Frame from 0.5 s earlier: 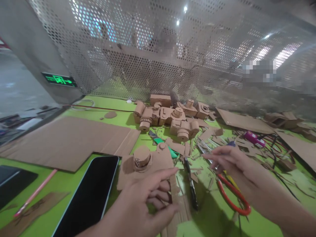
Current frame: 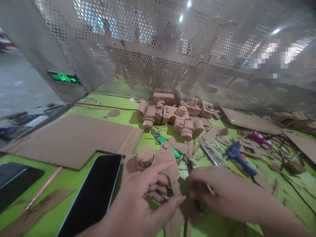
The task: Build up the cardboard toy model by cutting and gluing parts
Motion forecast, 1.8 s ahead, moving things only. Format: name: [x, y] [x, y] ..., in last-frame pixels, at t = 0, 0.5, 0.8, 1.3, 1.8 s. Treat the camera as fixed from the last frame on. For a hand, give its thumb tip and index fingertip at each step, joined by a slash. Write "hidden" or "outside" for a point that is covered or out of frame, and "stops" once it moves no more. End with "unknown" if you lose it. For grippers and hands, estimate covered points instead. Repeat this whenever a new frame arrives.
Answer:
left hand: [185, 190]/[177, 153] [175, 193]/[177, 166] [171, 195]/[179, 167] [176, 202]/[184, 171] [177, 194]/[185, 170]
right hand: [192, 193]/[193, 201] outside [180, 185]/[187, 181] [173, 188]/[181, 185] [175, 188]/[180, 180]

